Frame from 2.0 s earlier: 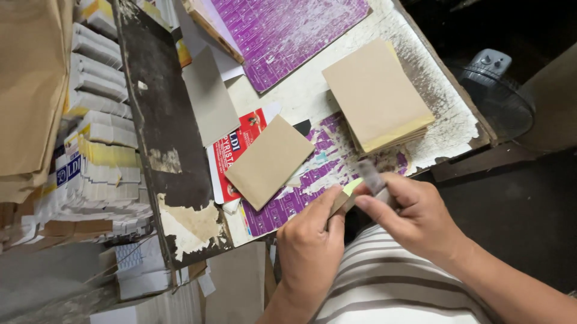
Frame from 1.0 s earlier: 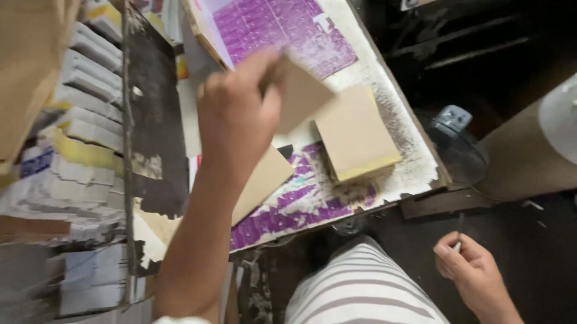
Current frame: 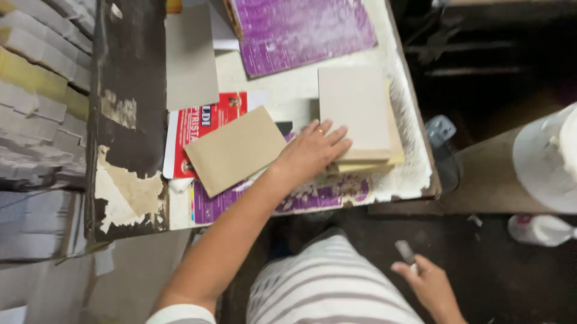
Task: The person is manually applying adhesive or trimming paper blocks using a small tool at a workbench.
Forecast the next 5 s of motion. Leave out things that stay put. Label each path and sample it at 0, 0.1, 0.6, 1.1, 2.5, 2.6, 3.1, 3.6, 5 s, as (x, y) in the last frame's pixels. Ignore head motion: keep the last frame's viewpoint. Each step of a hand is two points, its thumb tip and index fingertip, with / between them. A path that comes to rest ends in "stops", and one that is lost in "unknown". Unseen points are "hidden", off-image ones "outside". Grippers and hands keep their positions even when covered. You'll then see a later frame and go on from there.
small knife with white handle: (408, 257) (410, 264) hidden hidden (247, 173) (251, 173) (252, 169) (227, 153) (189, 163)
brown-covered green paper pad: (353, 112) (355, 120) (324, 120) (386, 189) (192, 55) stops
brown-covered green paper pad: (236, 150) (236, 150) (236, 150) (236, 150) (175, 119) (173, 119) (167, 115) (140, 94) (156, 101)
left hand: (328, 165)/(346, 142) (327, 156)/(340, 149) (324, 142)/(334, 133) (343, 184)/(357, 178) (174, 154)/(165, 137) (171, 158)/(161, 140) (205, 170)/(208, 150) (173, 147)/(164, 133) (165, 153)/(156, 138)
right hand: (397, 266)/(410, 274) (399, 271)/(414, 273) (381, 168)/(366, 116) (496, 200)/(496, 191) (231, 178)/(232, 175) (234, 178)/(235, 175) (238, 169)/(233, 169) (224, 169)/(223, 165) (193, 165)/(188, 170)

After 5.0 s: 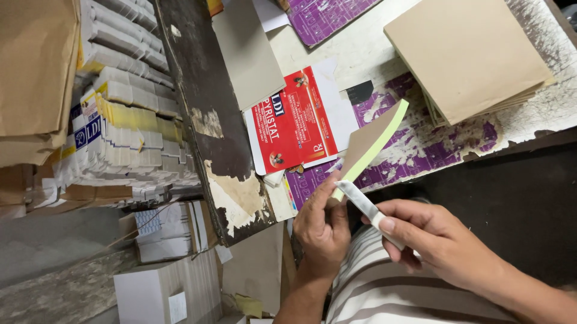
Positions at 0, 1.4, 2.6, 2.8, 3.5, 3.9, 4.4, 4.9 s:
small knife with white handle: (370, 212) (362, 206) (372, 205) (376, 215) (375, 218) (385, 231) (379, 230) (429, 188)
brown-covered green paper pad: (370, 148) (381, 155) (393, 164) (394, 165) (396, 170) (388, 168) (387, 176) (390, 179)
left hand: (338, 197)/(331, 179) (347, 206)/(342, 188) (361, 210)/(353, 197) (359, 208)/(351, 197) (356, 209)/(355, 189) (358, 205)/(351, 185) (365, 212)/(354, 192) (362, 210)/(355, 194)
right hand: (382, 218)/(364, 217) (375, 216)/(358, 217) (388, 214)/(378, 225) (391, 222)/(378, 230) (392, 226)/(381, 235) (396, 239)/(387, 251) (390, 236)/(373, 245) (417, 220)/(411, 208)

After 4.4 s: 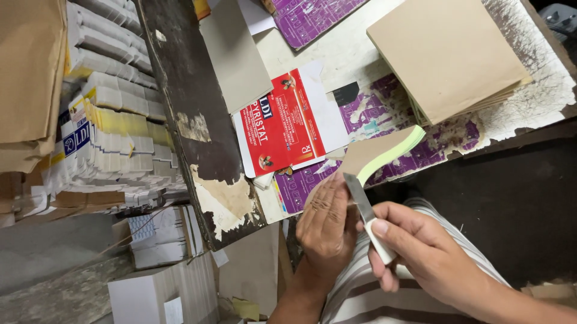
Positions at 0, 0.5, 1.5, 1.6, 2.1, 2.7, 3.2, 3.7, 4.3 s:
small knife with white handle: (368, 217) (415, 174) (379, 195) (370, 202) (410, 177) (373, 177) (370, 177) (442, 186) outside
brown-covered green paper pad: (374, 162) (378, 165) (368, 161) (368, 162) (337, 184) (302, 181) (296, 171) (317, 190) (329, 3)
left hand: (354, 200)/(343, 180) (351, 199)/(343, 182) (353, 198)/(338, 178) (349, 199)/(333, 179) (317, 186)/(312, 172) (259, 192)/(262, 175) (255, 201)/(247, 185) (267, 208)/(257, 189) (394, 2)/outside
right hand: (378, 223)/(362, 233) (404, 206)/(398, 194) (366, 204)/(355, 184) (363, 211)/(350, 192) (403, 187)/(389, 195) (346, 204)/(347, 192) (342, 209)/(352, 202) (413, 198)/(402, 202) (554, 212)/(524, 204)

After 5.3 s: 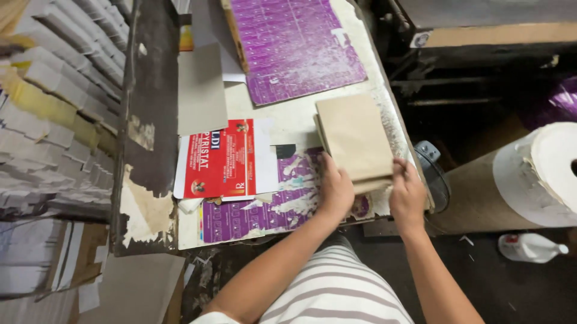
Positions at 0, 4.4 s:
left hand: (339, 170)/(322, 155) outside

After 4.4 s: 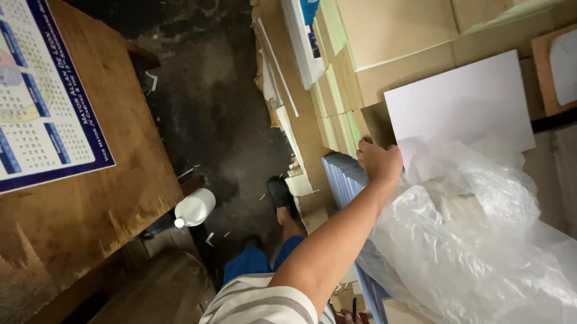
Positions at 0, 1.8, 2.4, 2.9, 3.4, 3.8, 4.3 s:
brown-covered green paper pad: hidden (206, 242) hidden hidden outside outside outside
left hand: (390, 147)/(364, 141) (197, 268)/(201, 234) unknown

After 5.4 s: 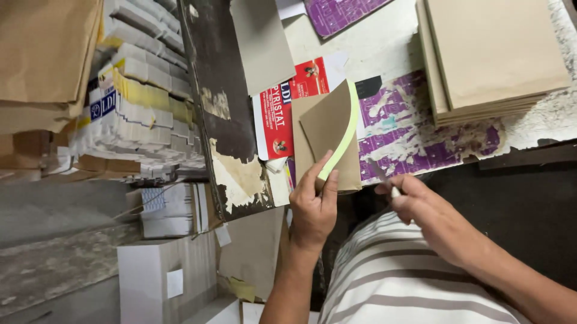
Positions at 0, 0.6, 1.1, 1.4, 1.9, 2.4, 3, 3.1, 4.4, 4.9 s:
small knife with white handle: (389, 186) (364, 190) (354, 189) (359, 191) (354, 191) (358, 182) (359, 192) (356, 195) (364, 210) (363, 209)
brown-covered green paper pad: (332, 131) (346, 125) (351, 132) (351, 131) (352, 132) (360, 144) (363, 148) (361, 149) (341, 147) (342, 153)
left hand: (337, 171)/(328, 152) (340, 175)/(329, 151) (346, 185)/(336, 162) (347, 184)/(338, 160) (353, 188)/(344, 162) (344, 195)/(346, 174) (345, 196)/(350, 171) (345, 196)/(349, 170) (348, 190)/(338, 165) (351, 193)/(345, 168)
right hand: (397, 199)/(381, 192) (375, 196)/(366, 210) (365, 194)/(355, 207) (370, 196)/(360, 211) (369, 197)/(357, 209) (373, 185)/(362, 201) (375, 200)/(368, 215) (376, 201)/(368, 216) (371, 210)/(357, 223) (372, 208)/(358, 220)

